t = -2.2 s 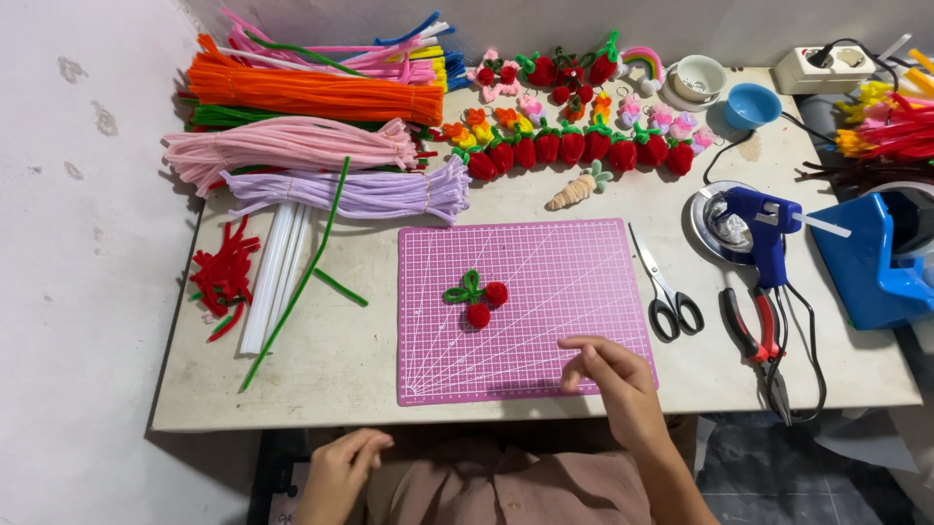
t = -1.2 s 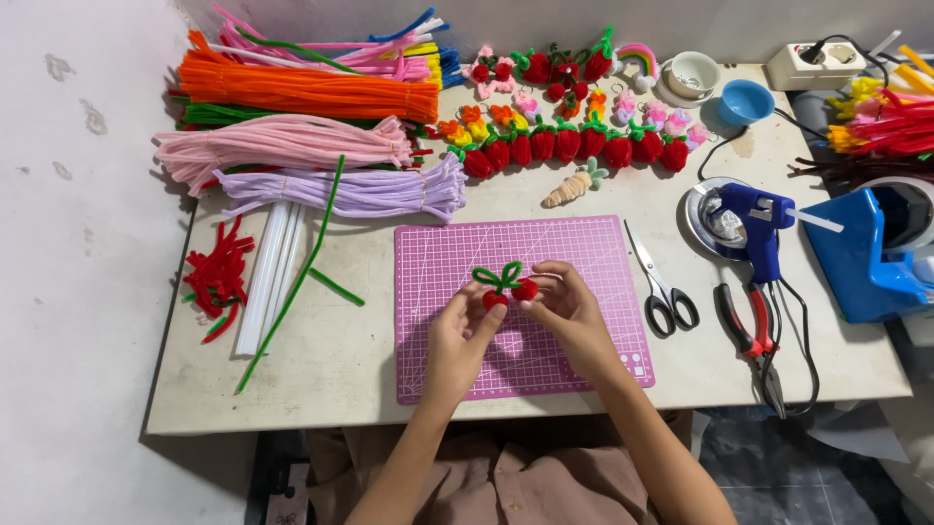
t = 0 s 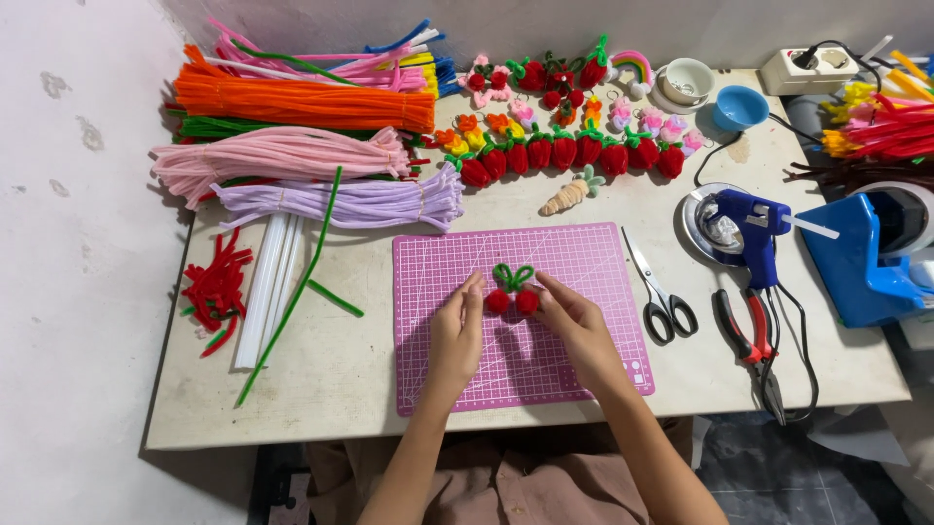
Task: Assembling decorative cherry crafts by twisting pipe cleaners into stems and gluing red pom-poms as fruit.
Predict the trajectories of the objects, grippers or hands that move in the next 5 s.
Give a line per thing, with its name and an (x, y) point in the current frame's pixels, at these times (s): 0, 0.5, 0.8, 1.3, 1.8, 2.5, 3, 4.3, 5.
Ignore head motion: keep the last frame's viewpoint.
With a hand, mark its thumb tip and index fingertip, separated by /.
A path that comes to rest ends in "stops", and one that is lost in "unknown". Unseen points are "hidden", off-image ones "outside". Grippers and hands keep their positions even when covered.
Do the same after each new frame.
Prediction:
black power plug: (804, 58) (804, 58) (804, 58) (804, 58) (804, 58) (804, 58) (804, 58) (787, 100) (815, 75)
left hand: (475, 288)/(481, 273) (440, 316)/(442, 295) (450, 318)/(444, 296) (449, 319)/(446, 296) (448, 318)/(447, 297) (445, 320)/(444, 303) (539, 336)/(537, 327) (417, 308)/(414, 302) (426, 316)/(425, 314)
right hand: (542, 294)/(536, 273) (746, 139)/(769, 161) (774, 97)/(754, 97) (749, 127)/(725, 133) (748, 115)/(742, 123) (657, 141)/(649, 150) (554, 325)/(546, 314) (796, 97)/(800, 109) (794, 67)/(809, 82)

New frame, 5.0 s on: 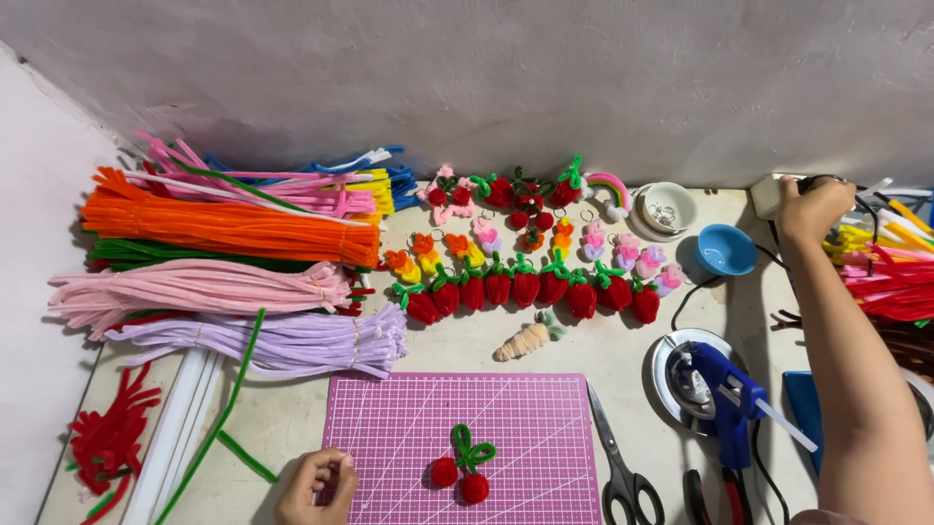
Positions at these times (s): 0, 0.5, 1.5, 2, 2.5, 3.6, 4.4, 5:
black power plug: (807, 185) (810, 183) (826, 168) (745, 250) (742, 333) stops
left hand: (352, 463)/(351, 460) (354, 465)/(349, 458) (353, 468)/(347, 461) (331, 467)/(329, 460) outside (473, 457)/(472, 440) (460, 463)/(458, 449) (467, 470)/(474, 452)
right hand: (784, 173)/(800, 191) (783, 177)/(813, 193) (829, 166)/(851, 167) (760, 228)/(769, 240) outside (503, 456)/(504, 457) (481, 450)/(477, 451) (493, 453)/(486, 454)

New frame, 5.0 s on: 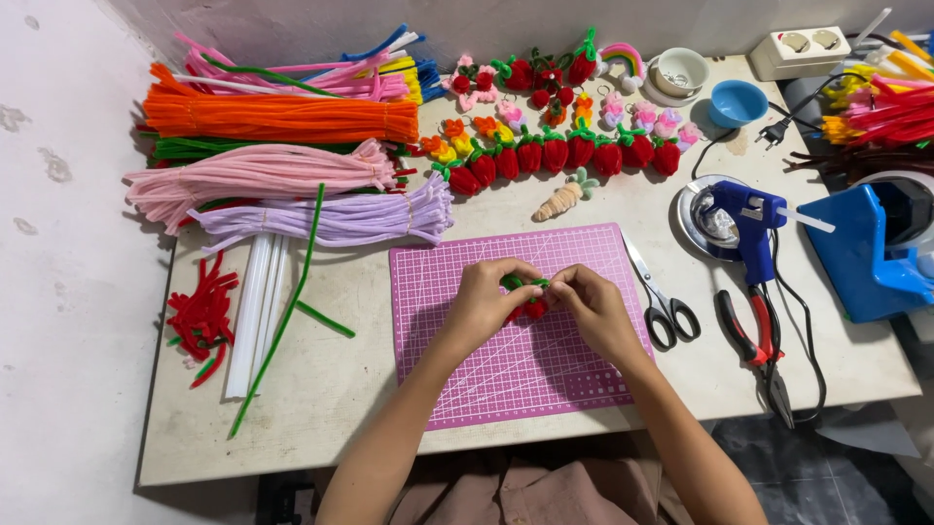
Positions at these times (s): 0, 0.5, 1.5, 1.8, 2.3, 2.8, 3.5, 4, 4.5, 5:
red pipe-cleaner cherries with green leaves: (528, 298) (529, 295) (560, 280) (575, 285) (562, 295) (555, 289) (540, 284) (539, 287) (535, 284) (536, 274)
left hand: (537, 293)/(542, 277) (545, 296)/(551, 284) (562, 289)/(560, 284) (564, 291)/(565, 290) (558, 294)/(559, 290) (548, 285)/(544, 279) (530, 280)/(526, 276) (526, 281)/(521, 283) (525, 275)/(520, 279) (530, 282)/(533, 292)
right hand: (556, 283)/(549, 288) (559, 279)/(551, 285) (574, 275)/(571, 276) (583, 280)/(578, 282) (569, 285)/(566, 285) (725, 27)/(708, 29) (683, 70)/(680, 78) (671, 47)/(663, 54) (605, 165)/(599, 150) (555, 272)/(558, 250)

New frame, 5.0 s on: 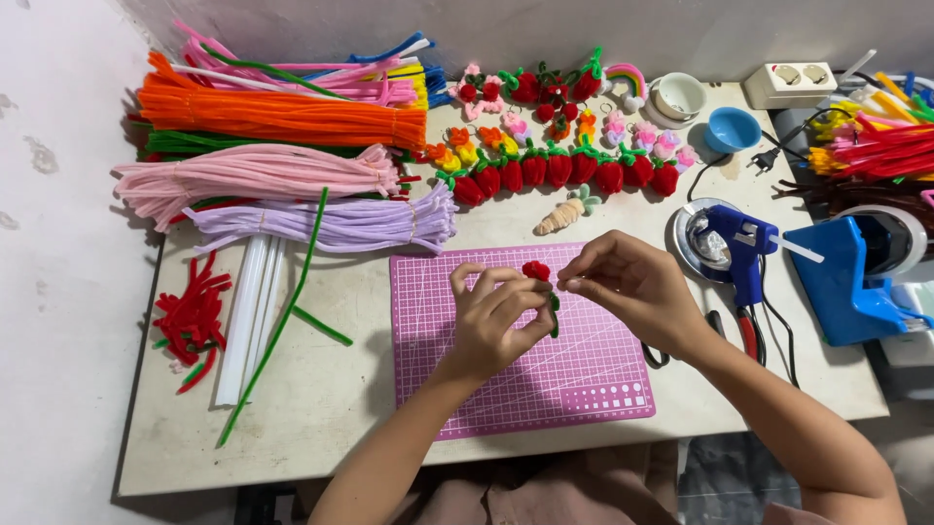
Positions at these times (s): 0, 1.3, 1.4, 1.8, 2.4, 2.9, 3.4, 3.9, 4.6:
red pipe-cleaner cherries with green leaves: (544, 290) (544, 287) (543, 288) (535, 282) (527, 281) (542, 293) (560, 306) (565, 313) (569, 300)
left hand: (539, 297)/(542, 308) (545, 293)/(552, 294) (544, 296)/(550, 293) (545, 296)/(543, 294) (535, 290)/(532, 296) (546, 301)/(546, 303) (557, 308)/(560, 309) (549, 307)/(562, 299) (560, 313)/(561, 305)
right hand: (567, 291)/(571, 268) (561, 293)/(587, 280) (561, 292)/(589, 280) (560, 294)/(581, 296) (547, 295)/(559, 289) (565, 299)/(562, 293) (572, 311)/(566, 310) (575, 303)/(575, 303) (569, 313)/(573, 304)

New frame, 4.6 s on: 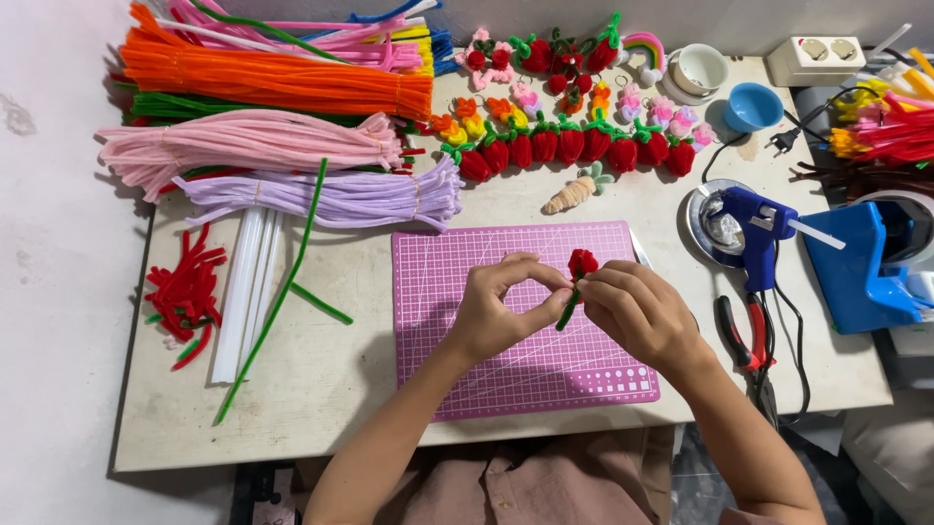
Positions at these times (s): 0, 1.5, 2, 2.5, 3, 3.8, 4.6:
red pipe-cleaner cherries with green leaves: (578, 281) (569, 308) (570, 303) (563, 298) (563, 297) (571, 308) (580, 322)
red and black pliers: (756, 359) (756, 359) (734, 324) (739, 328) (807, 349) (726, 336) (722, 393)
left hand: (568, 295)/(569, 287) (566, 300)/(569, 301) (559, 303)/(559, 299) (555, 298)/(553, 295) (555, 297)/(554, 295) (562, 314)/(560, 311) (587, 343)/(575, 334)
right hand: (577, 295)/(582, 286) (572, 297)/(576, 302) (710, 319)/(743, 314) (747, 328)/(750, 323) (853, 332)/(792, 325) outside/(789, 279) outside/(876, 423)

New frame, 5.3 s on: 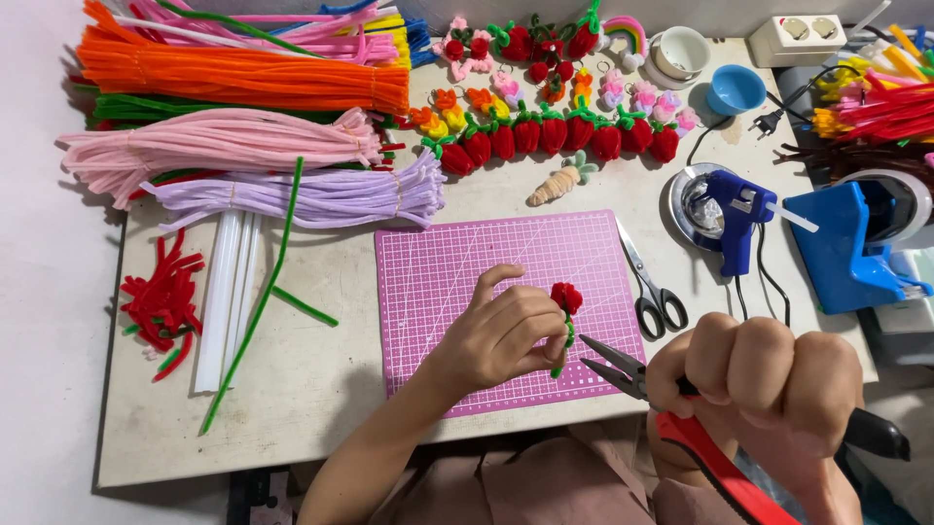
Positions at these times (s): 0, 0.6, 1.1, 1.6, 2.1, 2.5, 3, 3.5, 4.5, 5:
red pipe-cleaner cherries with green leaves: (566, 319) (569, 323) (568, 322) (567, 321) (567, 319) (567, 321) (566, 321) (568, 327) (570, 345) (557, 378)
red and black pliers: (686, 404) (683, 393) (683, 389) (684, 382) (679, 383) (682, 381) (679, 382) (678, 380) (693, 366) (717, 368)
left hand: (571, 339)/(560, 335) (573, 333)/(563, 336) (573, 335)/(562, 334) (570, 332)/(562, 335) (570, 332)/(562, 333) (570, 330)/(561, 334) (570, 331)/(563, 331) (572, 334)/(560, 328) (557, 335)/(553, 338) (575, 379)/(580, 369)
right hand: (825, 516)/(801, 420) (840, 517)/(791, 401) (805, 404)/(802, 416) (838, 439)/(806, 406) (840, 482)/(789, 409) (818, 420)/(798, 410) (845, 429)/(771, 421) (907, 521)/(786, 387) (920, 438)/(864, 364) outside/(896, 359)

